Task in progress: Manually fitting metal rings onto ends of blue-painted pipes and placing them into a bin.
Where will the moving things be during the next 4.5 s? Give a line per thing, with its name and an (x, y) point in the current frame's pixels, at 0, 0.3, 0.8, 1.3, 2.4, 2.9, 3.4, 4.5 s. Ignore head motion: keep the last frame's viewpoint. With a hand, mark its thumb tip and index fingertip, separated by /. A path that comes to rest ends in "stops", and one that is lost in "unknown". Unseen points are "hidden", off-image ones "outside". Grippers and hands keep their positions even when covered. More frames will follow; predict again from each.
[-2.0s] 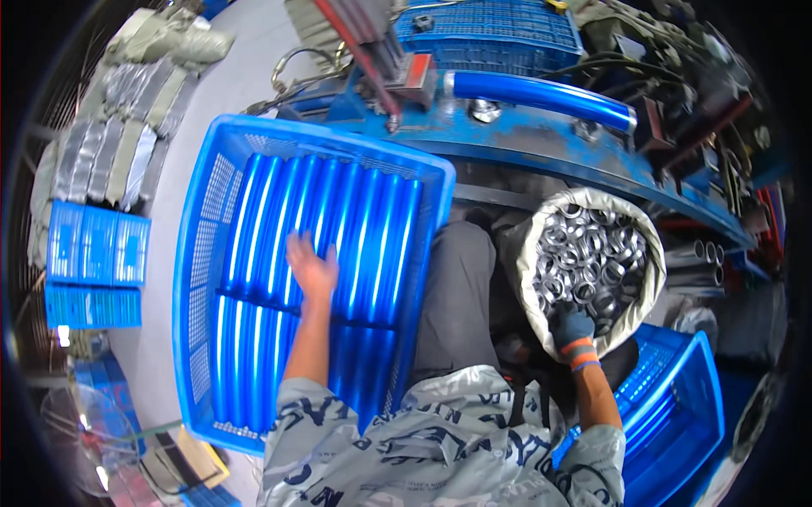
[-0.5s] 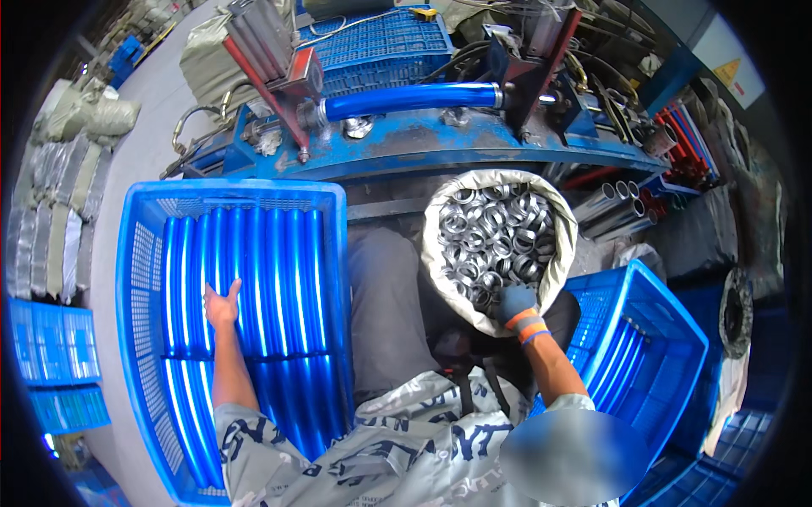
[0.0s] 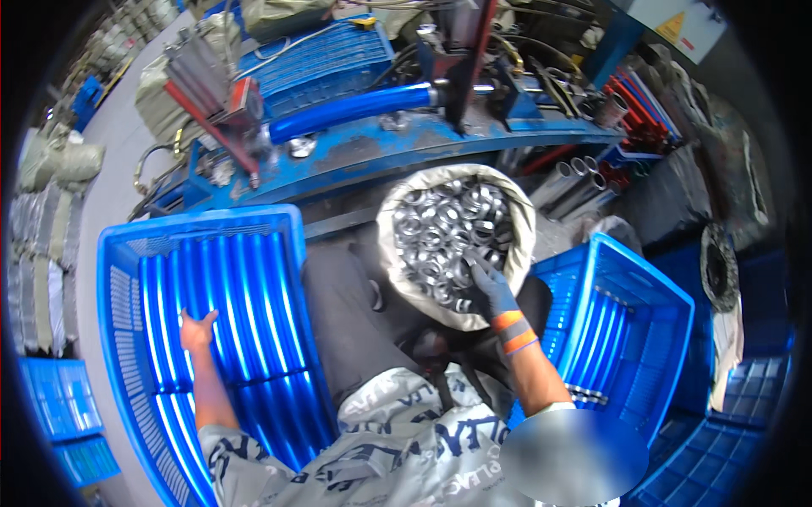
blue pipe: (351, 109) (351, 109) (351, 109) (351, 109) (351, 109) (351, 109) (341, 112) (639, 256)
blue pipe: (194, 314) (251, 257) (351, 321) (352, 304) (348, 305) (305, 290) (259, 273) (347, 108)
metal ring: (472, 266) (469, 283) (465, 297) (447, 267) (220, 322) (201, 328) (169, 331) (258, 138)
metal ring: hidden hidden hidden hidden (464, 286) (401, 249) (328, 216) (437, 90)
left hand: (219, 311)/(186, 306) (243, 312)/(223, 283) (320, 345)/(327, 305) (330, 328)/(329, 290) (321, 309)/(329, 290) (277, 297)/(296, 280) (226, 298)/(252, 274) (346, 99)/(352, 113)
right hand: (480, 269)/(471, 252) (495, 284)/(464, 253) (461, 325)/(458, 254) (463, 258)/(455, 235) (466, 311)/(468, 258) (400, 278)/(406, 222) (373, 117)/(371, 78) (605, 310)/(603, 291)

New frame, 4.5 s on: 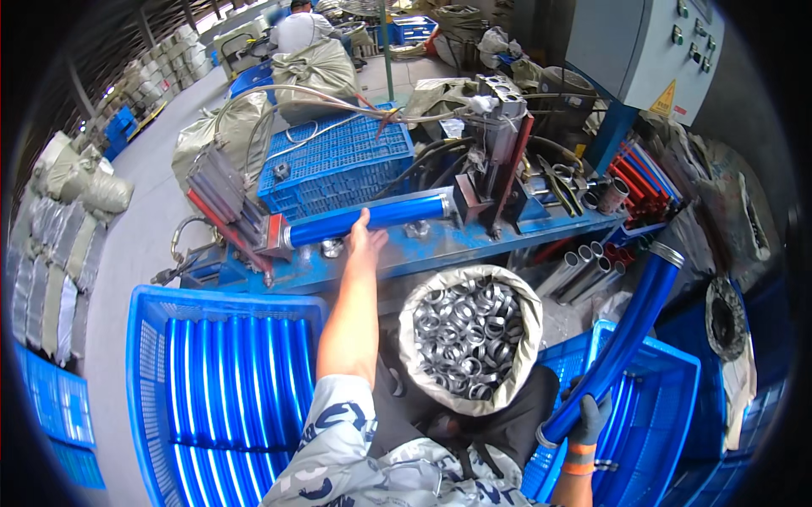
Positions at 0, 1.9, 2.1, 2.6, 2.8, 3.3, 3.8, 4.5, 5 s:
blue pipe: hidden hidden (199, 494) (235, 389) (380, 408) (383, 414) (380, 413) (316, 408) (344, 400)
metal ring: (287, 237) (307, 239) stops
metal ring: hidden hidden hidden (466, 369) (483, 389) (482, 397) (465, 393) (205, 355) (250, 369)
left hand: (367, 208)/(371, 219) (232, 458)/(209, 456) (214, 493)/(187, 485) (251, 425)/(227, 402) (373, 422)/(374, 392) (379, 427)/(387, 399) (378, 425)/(384, 398) (287, 393)/(300, 375) (309, 386)/(329, 371)
right hand: (590, 399)/(591, 381) (469, 382)/(466, 360) (466, 381)/(470, 364) (491, 369)/(473, 360) (496, 397)/(486, 376) (477, 420)/(482, 373) (465, 409)/(467, 372) (423, 371)/(426, 357) (440, 369)/(446, 364)

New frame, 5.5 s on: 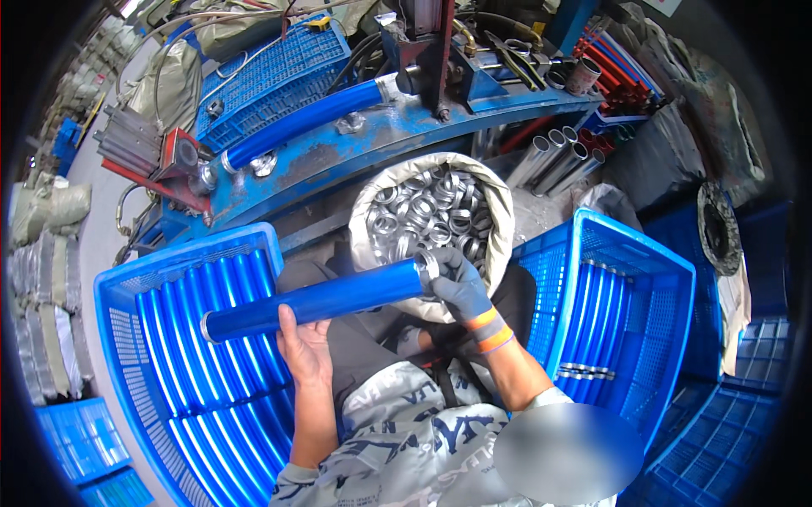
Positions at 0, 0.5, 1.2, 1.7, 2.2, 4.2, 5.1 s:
blue pipe: (304, 119) (304, 119) (304, 119) (265, 119) (611, 199) hidden hidden
blue pipe: (317, 302) (303, 308) (270, 286) (247, 285) (288, 120) (304, 114) (304, 114)
metal ring: (226, 162) (226, 162) (226, 162) (173, 146) (665, 92) hidden hidden
metal ring: (384, 89) (384, 89) (384, 89) (445, 178) (517, 309) hidden hidden
metal ring: (207, 327) (192, 340) (188, 332) (170, 338) (205, 170) (224, 157) (224, 157)
metal ring: (428, 267) (416, 273) (341, 239) (310, 226) (368, 75) (384, 85) (384, 85)
left hand: (280, 311)/(291, 294) (275, 316)/(282, 297) (234, 303)/(255, 279) (234, 298)/(247, 283) (280, 114)/(287, 122) (358, 283)/(350, 271) (207, 468)/(189, 459)
right hand: (432, 284)/(426, 260) (418, 293)/(415, 255) (389, 217)/(393, 208) (317, 110)/(309, 77) (551, 273)/(560, 240) (573, 308)/(584, 294) (464, 249)/(471, 237)

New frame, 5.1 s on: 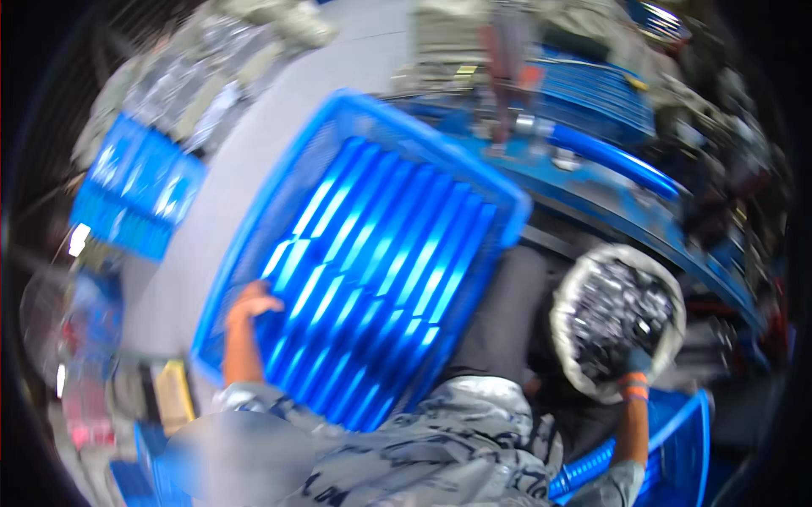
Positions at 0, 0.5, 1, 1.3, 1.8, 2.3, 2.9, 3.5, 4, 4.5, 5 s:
blue pipe: (609, 155) (609, 155) (609, 155) (609, 155) (609, 155) (609, 155) (609, 155) (619, 119) (720, 458) outside outside
blue pipe: (264, 294) (574, 274) (622, 335) (614, 334) (620, 269) (611, 312) (571, 268) (571, 209) (617, 146) (613, 143) (649, 184)
metal ring: (543, 128) (543, 128) (543, 128) (543, 128) (543, 128) (543, 128) (543, 128) (528, 75) hidden outside outside
metal ring: (688, 203) (688, 203) (688, 203) (688, 203) (688, 203) (688, 203) (688, 203) (706, 170) hidden hidden hidden
metal ring: hidden (636, 357) (642, 359) (633, 355) (517, 107) (451, 220) (421, 218) (422, 180) (520, 116) hidden hidden
metal ring: hidden hidden hidden hidden hidden (618, 350) (628, 301) (638, 256) (674, 182) (661, 166) hidden
left hand: (274, 301)/(264, 278) (492, 278)/(503, 239) (552, 326)/(576, 304) (549, 324)/(573, 304) (559, 288)/(557, 247) (530, 273)/(542, 274) (493, 246)/(511, 245) (509, 218)/(522, 217) (604, 137)/(599, 147) (581, 128)/(576, 141) (563, 219)/(559, 211)
right hand: (617, 354)/(628, 350) (634, 361)/(637, 358) (641, 374)/(647, 341) (623, 373)/(636, 342) (583, 341)/(589, 335) (617, 362)/(631, 343) (632, 296)/(644, 266) (663, 145)/(671, 117) (678, 491)/(706, 486) outside outside

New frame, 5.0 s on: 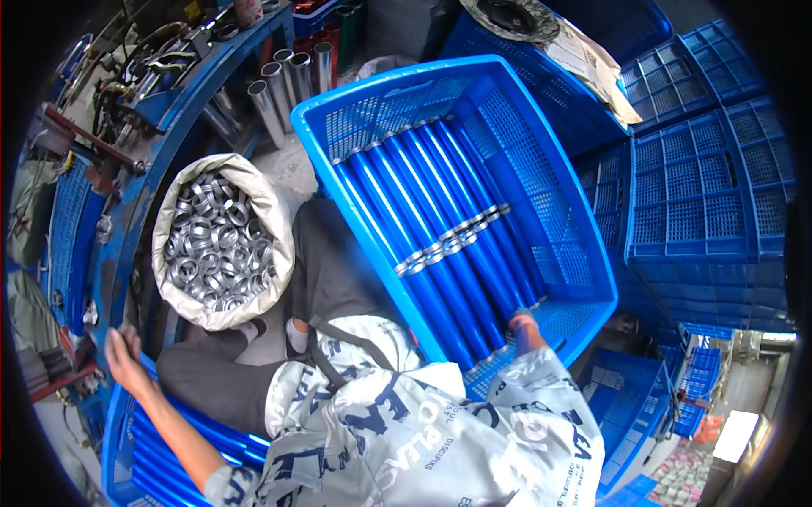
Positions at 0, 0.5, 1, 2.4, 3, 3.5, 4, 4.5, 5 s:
blue pipe: (514, 266) (478, 280) hidden hidden hidden hidden hidden hidden hidden
blue pipe: hidden hidden hidden (177, 326) (133, 373) (153, 352) (151, 377) (159, 370) (132, 394)
metal ring: hidden hidden hidden hidden hidden (194, 232) (190, 264) (186, 267) (99, 470)
left hand: (115, 333)/(116, 327) (154, 382)/(149, 376) (199, 336)/(182, 330) (209, 349)/(203, 330) (166, 392)/(130, 384) (167, 367)/(142, 337) (166, 389)/(137, 359) (176, 386)/(147, 356) (128, 403)/(124, 382)
right hand: (509, 322)/(513, 315) (488, 317)/(491, 304) (455, 193)/(457, 179) (159, 289)/(166, 301) (248, 210)/(246, 201) (204, 229)/(191, 216) (207, 291)/(170, 233) (202, 282)/(174, 251) (248, 240)/(243, 232)

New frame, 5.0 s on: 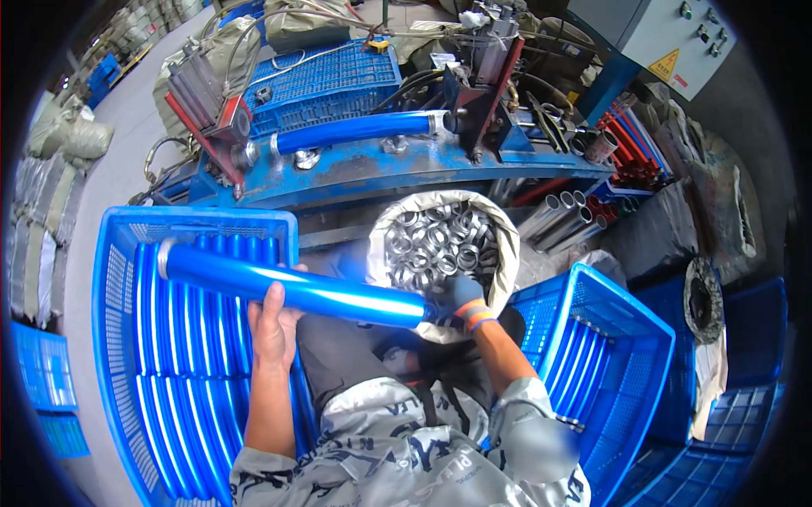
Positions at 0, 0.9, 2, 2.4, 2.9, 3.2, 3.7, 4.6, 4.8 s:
blue pipe: (355, 128) (355, 128) (297, 56) (618, 305) (562, 466) (548, 469) hidden hidden hidden
blue pipe: (292, 289) (311, 297) (287, 198) (331, 125) (320, 113) (344, 122) stops
blue pipe: hidden hidden hidden hidden hidden hidden hidden (178, 444) (171, 407)
metal ring: (274, 144) (274, 144) (196, 31) (644, 222) (589, 426) (569, 430) hidden hidden hidden
metal ring: (166, 259) (190, 310) (184, 224) (247, 143) hidden hidden hidden (259, 141) (259, 141)
metal ring: hidden (427, 281) (382, 157) (410, 100) hidden hidden hidden hidden hidden
left hand: (279, 287)/(284, 267) (278, 298)/(293, 285) (284, 213)/(290, 209) (334, 119)/(333, 132) (314, 114)/(326, 130) (325, 129)/(327, 133) (199, 330)/(187, 331) (205, 454)/(187, 446) (192, 417)/(177, 401)
right hand: (442, 294)/(443, 284) (422, 299)/(432, 243) (377, 108)/(384, 61) (594, 356)/(616, 336) (534, 491)/(559, 490) (523, 495)/(546, 493) (575, 423)/(577, 419) (455, 293)/(461, 280) (475, 305)/(475, 291)

